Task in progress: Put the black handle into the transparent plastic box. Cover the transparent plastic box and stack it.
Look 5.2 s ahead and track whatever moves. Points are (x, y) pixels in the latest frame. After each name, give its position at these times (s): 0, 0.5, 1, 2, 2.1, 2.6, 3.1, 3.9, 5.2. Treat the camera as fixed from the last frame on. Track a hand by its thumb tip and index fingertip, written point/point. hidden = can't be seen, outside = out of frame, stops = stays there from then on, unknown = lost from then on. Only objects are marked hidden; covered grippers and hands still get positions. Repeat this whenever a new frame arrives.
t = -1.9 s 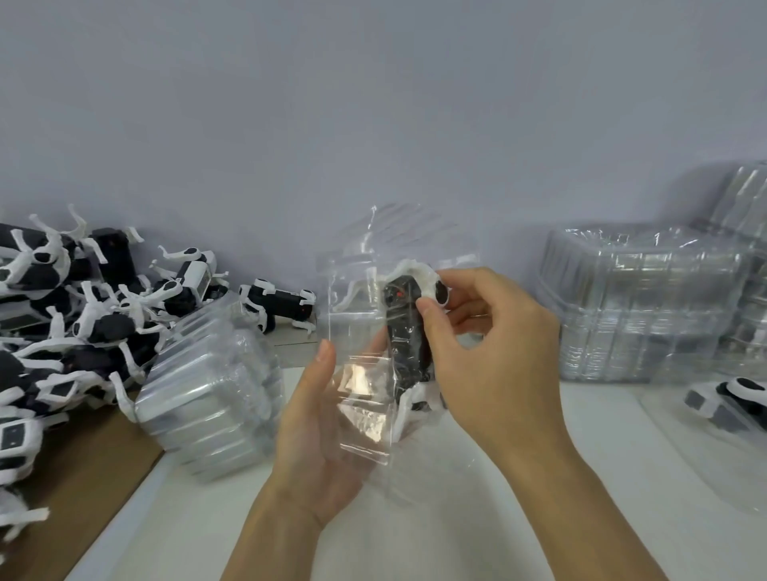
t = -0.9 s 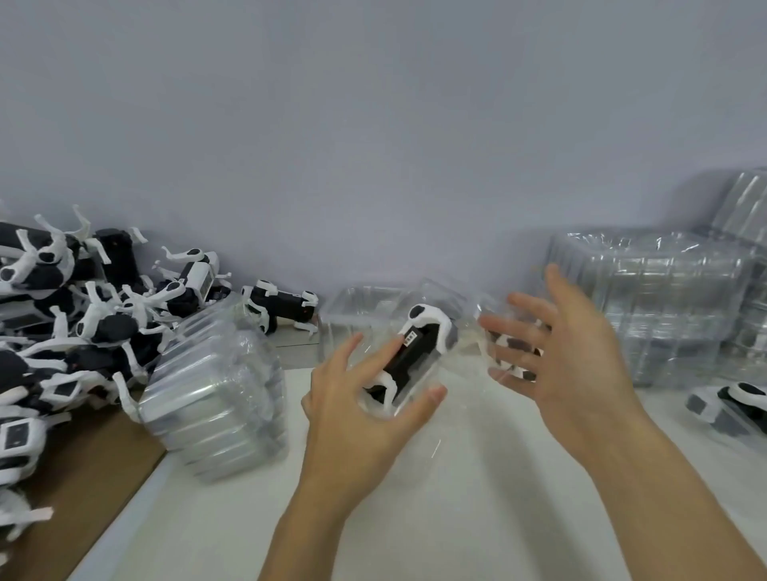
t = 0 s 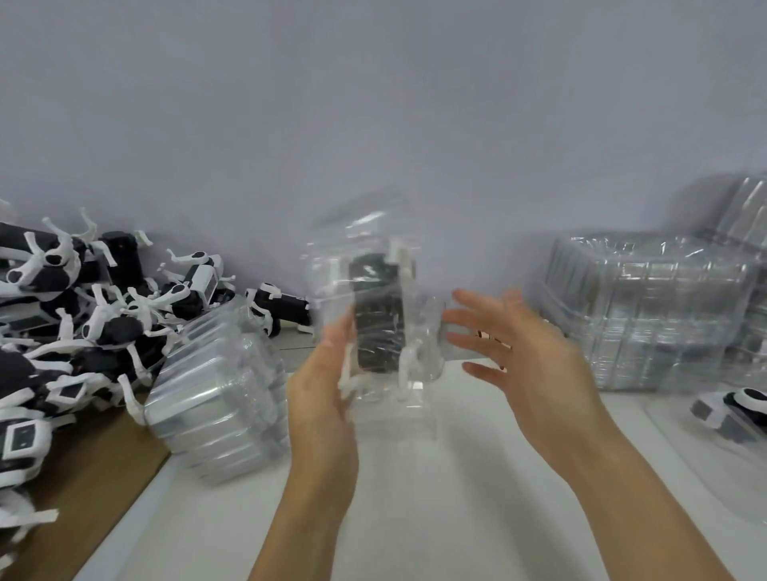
black and white toy robot dog: (379, 314) (377, 319) (410, 406) (407, 407) (411, 410) (427, 415) (611, 426) (721, 427) (719, 430)
clear plastic tray: (372, 305) (365, 311) (403, 457) (405, 454) (411, 454) (425, 458) (587, 439) (711, 451) (699, 452)
stack of clear plastic trays: (221, 393) (221, 393) (221, 393) (221, 393) (221, 393) (221, 393) (221, 393) (230, 376) (413, 330)
left hand: (352, 321)/(372, 304) (365, 323)/(385, 315) (459, 460)/(412, 365) (367, 385)/(340, 369) (373, 387)/(346, 373) (379, 403)/(332, 375) (436, 408)/(455, 418) (248, 369)/(163, 368) (364, 325)/(375, 332)
right hand: (500, 290)/(450, 293) (457, 319)/(432, 315) (450, 375)/(416, 378) (462, 378)/(434, 345) (467, 380)/(467, 344) (491, 398)/(493, 395) (446, 367)/(436, 348) (550, 396)/(557, 393) (422, 348)/(425, 326)

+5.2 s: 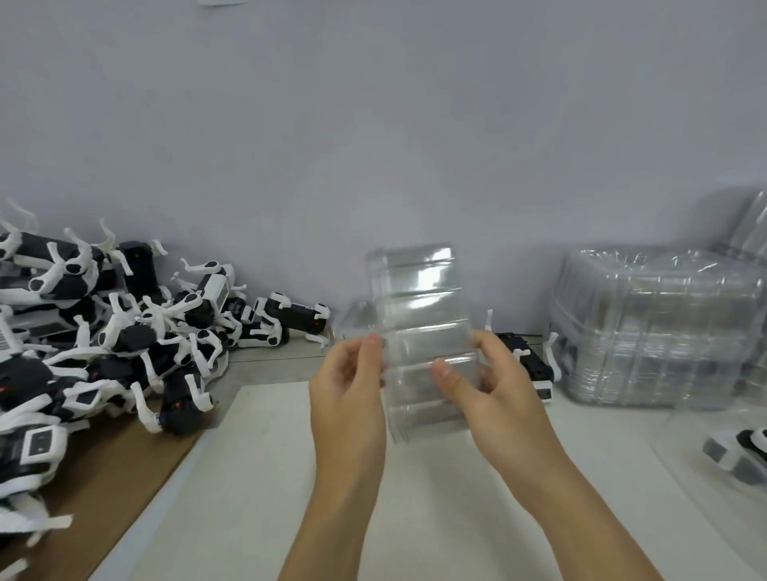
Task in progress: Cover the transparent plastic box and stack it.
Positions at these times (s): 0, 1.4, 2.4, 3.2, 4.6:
stack of clear plastic trays: (422, 343) (425, 358) (327, 360) (317, 393) (305, 387)
clear plastic tray: hidden hidden (475, 331) (479, 319) (446, 393)
left hand: (373, 337)/(384, 344) (405, 386)/(423, 355) (276, 385)/(290, 372) (289, 387)/(240, 396) (343, 401)/(305, 366)
right hand: (431, 361)/(434, 339) (449, 357)/(442, 350) (517, 333)/(497, 333) (542, 324)/(514, 330) (476, 406)/(466, 387)

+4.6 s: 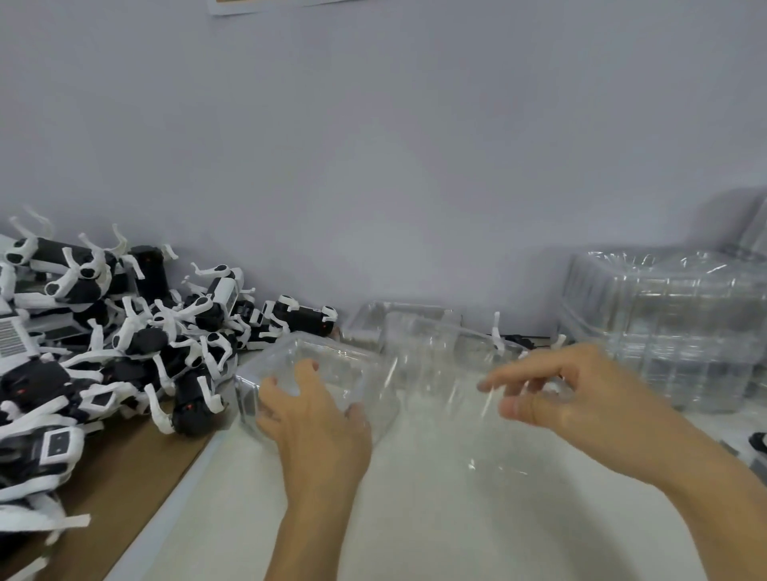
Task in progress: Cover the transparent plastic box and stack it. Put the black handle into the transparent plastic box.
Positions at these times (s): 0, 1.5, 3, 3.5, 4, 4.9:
clear plastic tray: (455, 395) (470, 459) (465, 487) stops
black and white toy robot dog: (191, 403) (200, 384) (471, 404) (462, 414) (459, 426) (461, 429)
left hand: (353, 403)/(315, 368) (198, 378)/(209, 390) (404, 417)/(403, 379) (409, 386)/(396, 375) (408, 414)/(400, 387) (419, 397)/(394, 391)
right hand: (486, 408)/(476, 390) (487, 411)/(471, 404) (487, 417)/(468, 380) (470, 420)/(452, 378) (479, 421)/(450, 383) (467, 430)/(447, 385)

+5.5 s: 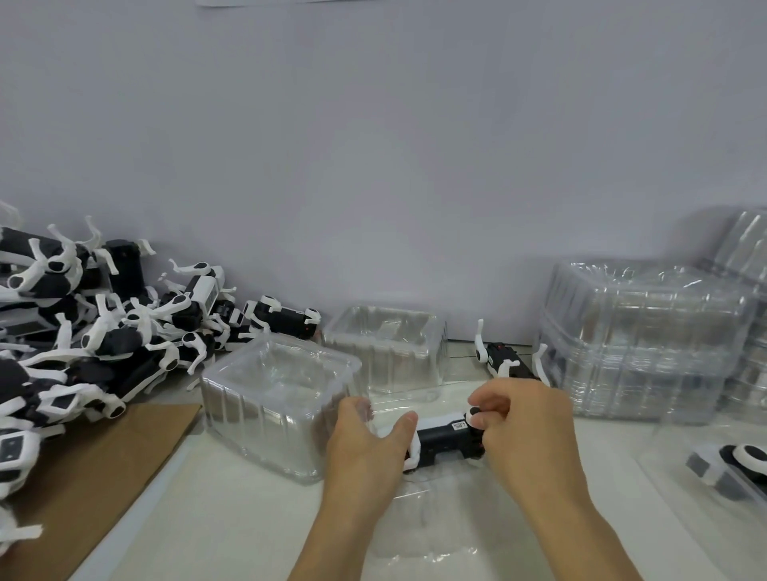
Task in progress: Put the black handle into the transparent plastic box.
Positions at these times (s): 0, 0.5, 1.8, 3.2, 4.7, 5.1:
clear plastic tray: (441, 491) (435, 491) (454, 488) (444, 489) (445, 488) (453, 478)
black and white toy robot dog: (443, 438) (423, 438) (445, 439) (437, 440) (439, 439) (458, 436)
left hand: (409, 408)/(374, 396) (384, 390)/(385, 396) (378, 412)/(385, 395) (380, 414)/(379, 391) (465, 425)/(462, 394) (491, 496)/(461, 402)
right hand: (486, 421)/(465, 407) (396, 414)/(388, 394) (494, 422)/(468, 408) (482, 435)/(433, 433) (476, 398)/(437, 397) (509, 373)/(477, 350)

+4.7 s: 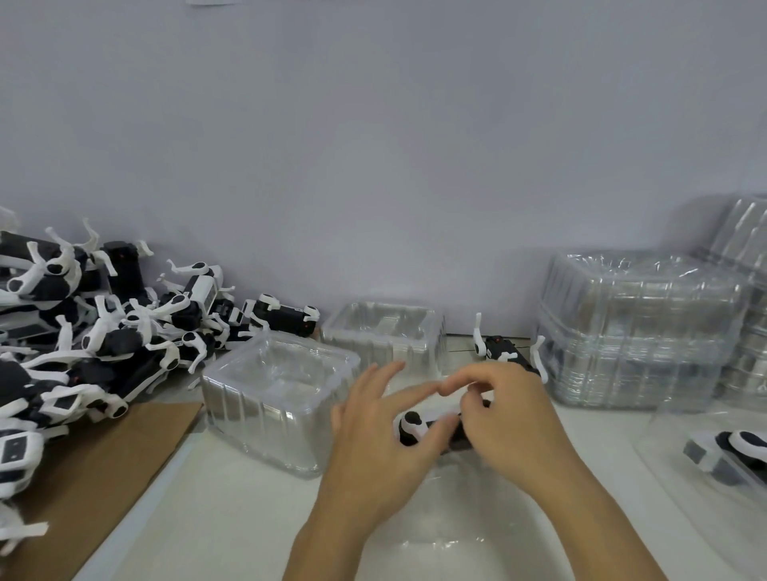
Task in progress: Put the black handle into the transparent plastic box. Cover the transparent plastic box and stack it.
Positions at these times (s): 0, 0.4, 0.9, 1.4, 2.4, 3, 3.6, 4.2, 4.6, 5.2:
stack of clear plastic trays: (279, 401) (279, 401) (279, 401) (279, 401) (279, 401) (279, 401) (279, 401) (288, 387) stops
clear plastic tray: (443, 479) (453, 469) (395, 325) (344, 330) (426, 358) (474, 373) (495, 474) (577, 458) (676, 464) (718, 467)
black and white toy robot dog: (437, 431) (457, 428) (399, 325) (366, 326) (451, 350) (472, 355) (495, 435) (579, 421) (674, 433) (737, 443)
left hand: (462, 417)/(459, 386) (489, 486)/(459, 394) (389, 334)/(402, 321) (329, 337)/(392, 336) (394, 355)/(433, 357) (445, 366)/(456, 346) (465, 396)/(455, 360) (335, 387)/(328, 362) (343, 403)/(323, 384) (334, 396)/(319, 389)
right hand: (473, 390)/(435, 390) (505, 364)/(474, 342) (517, 322)/(499, 307) (416, 366)/(406, 343) (479, 320)/(466, 292) (576, 319)/(570, 295) (490, 351)/(463, 349) (424, 409)/(406, 386) (508, 397)/(503, 395) (481, 404)/(482, 383)

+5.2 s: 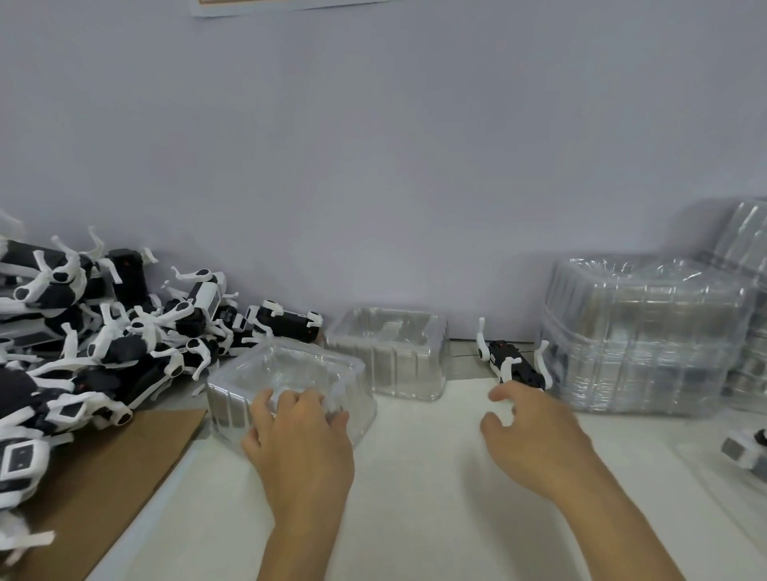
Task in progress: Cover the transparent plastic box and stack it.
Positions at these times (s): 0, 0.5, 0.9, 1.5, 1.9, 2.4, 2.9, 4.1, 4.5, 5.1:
stack of clear plastic trays: (290, 389) (371, 369) (383, 369) (380, 369) (379, 369) (384, 370) (383, 368) (339, 346) (330, 343) (330, 343)
clear plastic tray: hidden hidden hidden hidden hidden hidden hidden (486, 377) (485, 368) (468, 366)
clear plastic tray: hidden hidden hidden hidden hidden hidden hidden (227, 373) (203, 384) (105, 500)
left hand: (339, 403)/(324, 395) (357, 332)/(353, 358) (353, 321)/(351, 363) (338, 319)/(348, 355) (334, 322)/(349, 354) (339, 324)/(343, 360) (329, 317)/(349, 357) (319, 376)/(295, 368) (318, 359)/(251, 335) (396, 386)/(391, 340)
right hand: (485, 410)/(486, 388) (409, 365)/(393, 389) (416, 354)/(395, 360) (407, 365)/(391, 368) (405, 372)/(387, 368) (409, 364)/(402, 370) (405, 362)/(396, 371) (574, 352)/(581, 356) (575, 349)/(589, 359) (541, 363)/(538, 368)

